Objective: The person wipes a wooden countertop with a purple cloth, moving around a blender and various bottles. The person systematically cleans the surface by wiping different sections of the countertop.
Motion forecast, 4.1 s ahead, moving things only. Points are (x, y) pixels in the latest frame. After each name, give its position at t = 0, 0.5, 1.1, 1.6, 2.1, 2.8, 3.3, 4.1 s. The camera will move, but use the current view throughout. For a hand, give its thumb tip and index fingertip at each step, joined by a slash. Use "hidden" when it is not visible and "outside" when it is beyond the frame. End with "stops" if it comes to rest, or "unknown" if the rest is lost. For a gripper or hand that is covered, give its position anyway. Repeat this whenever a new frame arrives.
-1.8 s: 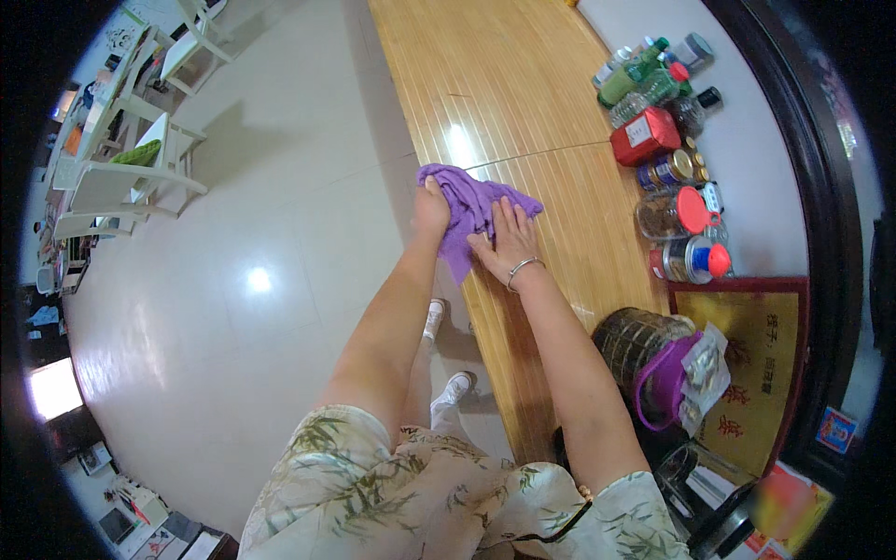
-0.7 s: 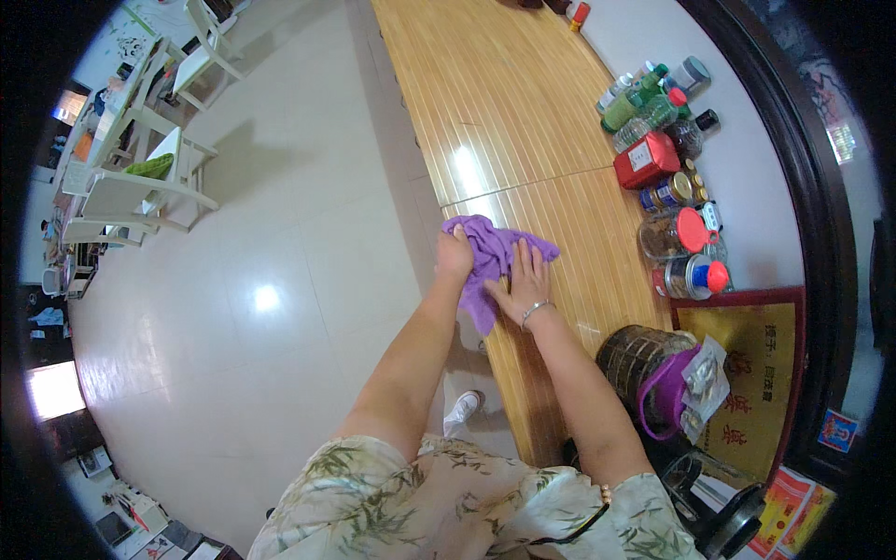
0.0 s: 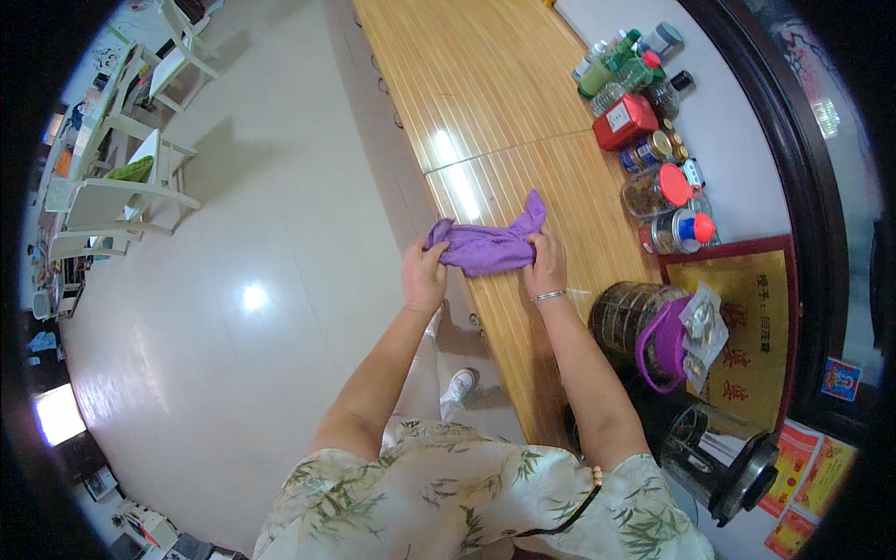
purple cloth: (487, 246) (496, 256) (506, 269) (534, 336) (536, 347) (522, 330) (506, 303) (492, 241)
left hand: (442, 262)/(444, 243) (449, 287)/(449, 274) (483, 279)/(483, 246) (512, 384)/(517, 355) (511, 350)/(497, 346) (483, 305)/(478, 306) (463, 263)/(467, 271) (446, 227)/(453, 243)
right hand: (526, 254)/(529, 240) (546, 280)/(546, 265) (538, 288)/(539, 260) (546, 349)/(555, 322) (540, 376)/(557, 348) (533, 366)/(544, 328) (498, 335)/(527, 300) (477, 263)/(511, 230)

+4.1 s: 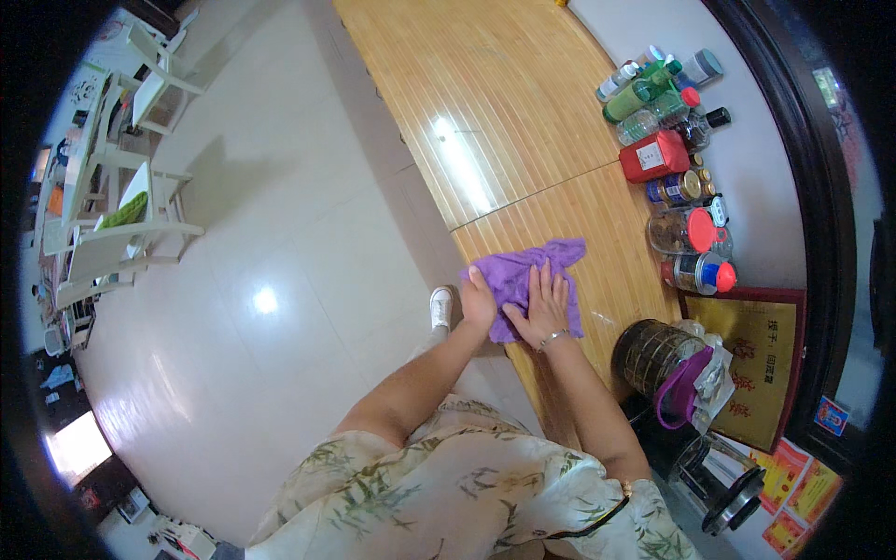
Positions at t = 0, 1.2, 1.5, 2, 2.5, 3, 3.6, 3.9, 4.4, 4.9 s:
purple cloth: (518, 280) (496, 237) (496, 240) (485, 215) (499, 236) (481, 202) (500, 250) (479, 212) (482, 207) (439, 136)
left hand: (471, 268)/(477, 277) (440, 211)/(443, 218) (439, 197)/(438, 210) (439, 187)/(440, 196) (451, 211)/(450, 217) (432, 188)/(436, 195) (447, 216)/(446, 220) (429, 187)/(430, 198) (434, 191)/(434, 206) (387, 106)/(394, 118)
right hand: (506, 308)/(537, 268) (491, 272)/(516, 229) unknown

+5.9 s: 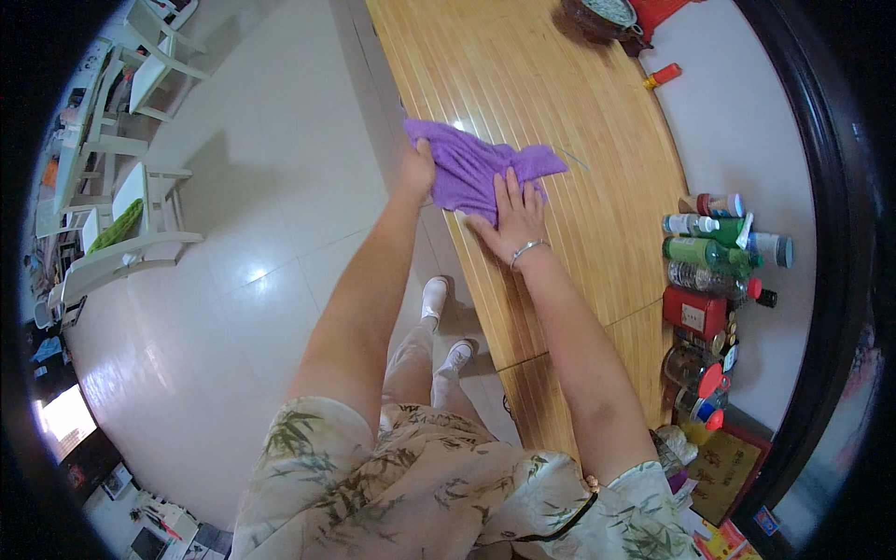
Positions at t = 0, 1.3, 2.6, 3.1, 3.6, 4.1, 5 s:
purple cloth: (476, 168) (482, 198) (500, 265) (445, 99) (418, 38) (452, 132) (435, 67)
left hand: (420, 136)/(420, 142) (428, 163)/(433, 169) (457, 232)/(456, 232) (395, 76)/(390, 83) (378, 30)/(382, 39) (432, 163)/(431, 163) (395, 54)/(399, 66)
right hand: (472, 218)/(502, 174) (475, 237)/(505, 188) (500, 314)/(519, 270) (442, 130)/(471, 98) (412, 62)/(440, 35) (452, 207)/(478, 159) (439, 73)/(450, 50)

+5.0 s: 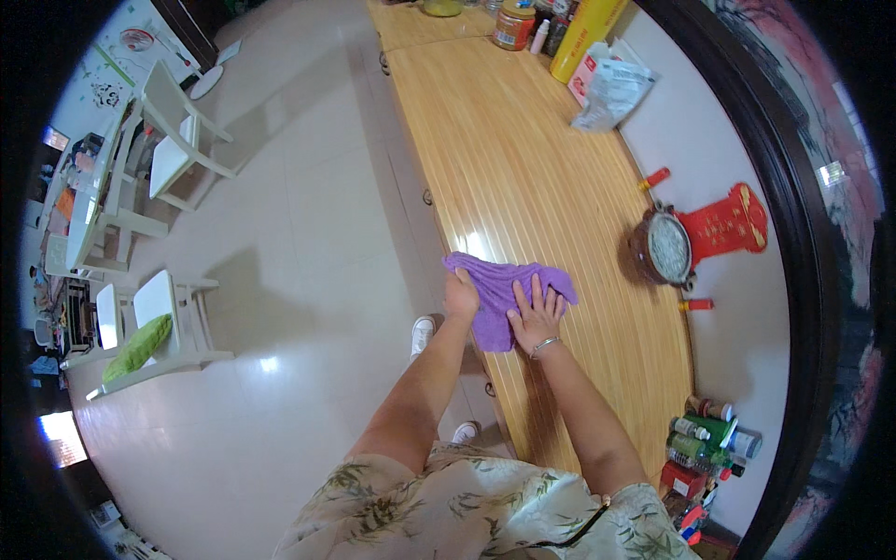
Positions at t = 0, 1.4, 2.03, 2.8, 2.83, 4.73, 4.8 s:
purple cloth: (501, 294) (491, 263) (432, 110) (430, 94) (433, 99) (498, 226) (497, 225)
left hand: (460, 267)/(460, 272) (456, 248)/(448, 245) (399, 94)/(403, 103) (403, 96)/(399, 95) (405, 101)/(401, 100) (437, 256)/(449, 247) (438, 239)/(446, 227)
right hand: (509, 313)/(518, 283) (496, 307)/(509, 275) (438, 123)/(448, 101) (436, 125)/(449, 104) (439, 132)/(452, 110) (544, 263)/(547, 258) (543, 260)/(547, 253)

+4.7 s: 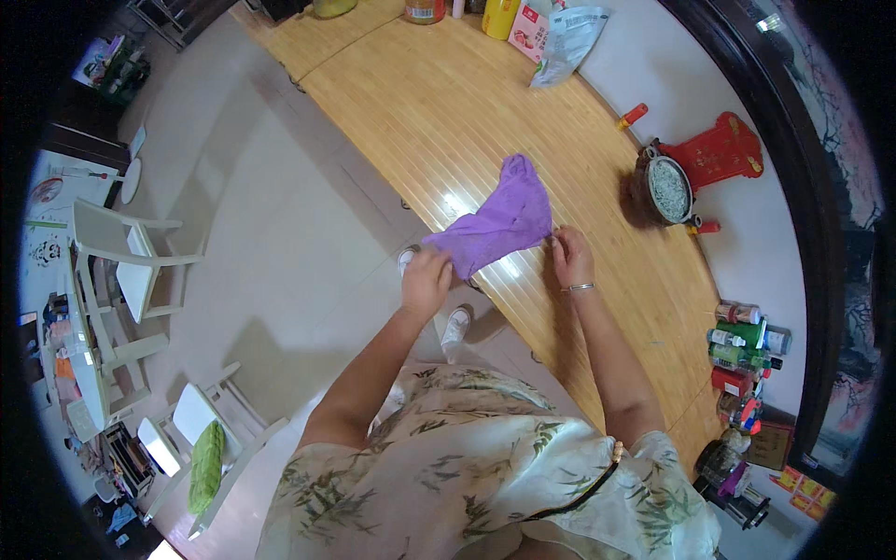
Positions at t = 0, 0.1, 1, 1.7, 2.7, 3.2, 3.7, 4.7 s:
purple cloth: (497, 224) (496, 224) (433, 197) (461, 219) (520, 277) (539, 198) (560, 331) (588, 350)
left hand: (450, 278)/(458, 264) (444, 261)/(447, 246) (385, 203)/(385, 212) (432, 212)/(422, 175) (502, 268)/(519, 240) (514, 208)/(527, 181) (531, 324)/(552, 305) (581, 347)/(602, 329)
right hand: (553, 242)/(555, 236) (551, 240)/(553, 232) (433, 239)/(434, 199) (459, 265)/(477, 234) (514, 298)/(551, 281) (531, 215)/(560, 194) (548, 337)/(590, 336) (580, 350)/(609, 343)

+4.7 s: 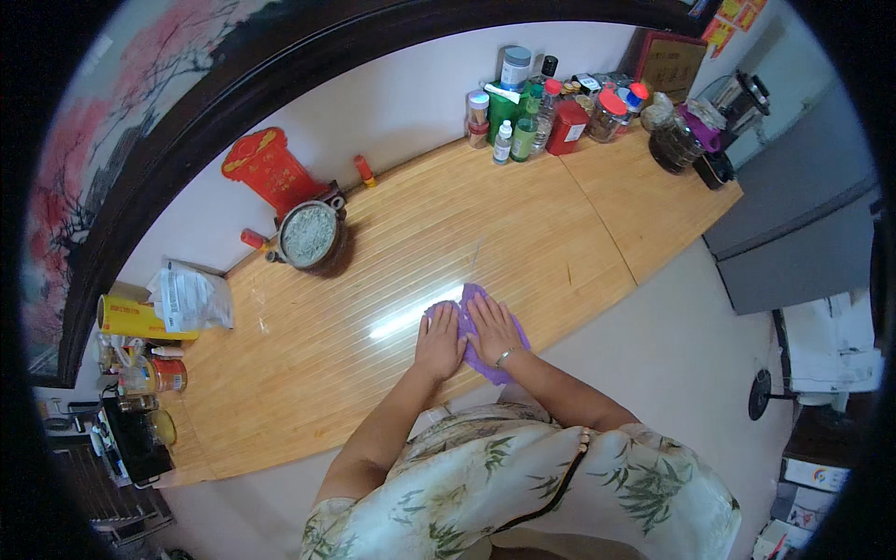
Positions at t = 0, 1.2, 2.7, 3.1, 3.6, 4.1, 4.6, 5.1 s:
purple cloth: (472, 329) (493, 239) (477, 240) (462, 229) (478, 212) (484, 208) (426, 231) (446, 219)
left hand: (464, 338)/(453, 309) (487, 247)/(463, 227) (468, 249)/(442, 232) (449, 224)/(431, 204) (469, 198)/(453, 179) (477, 192)/(460, 169) (408, 239)/(383, 225) (434, 210)/(414, 191)
right hand: (470, 335)/(473, 301) (514, 257)/(507, 223) (502, 251)/(490, 225) (476, 242)/(466, 217) (486, 219)/(481, 192) (493, 225)/(494, 198) (445, 236)/(438, 211) (460, 220)/(451, 200)

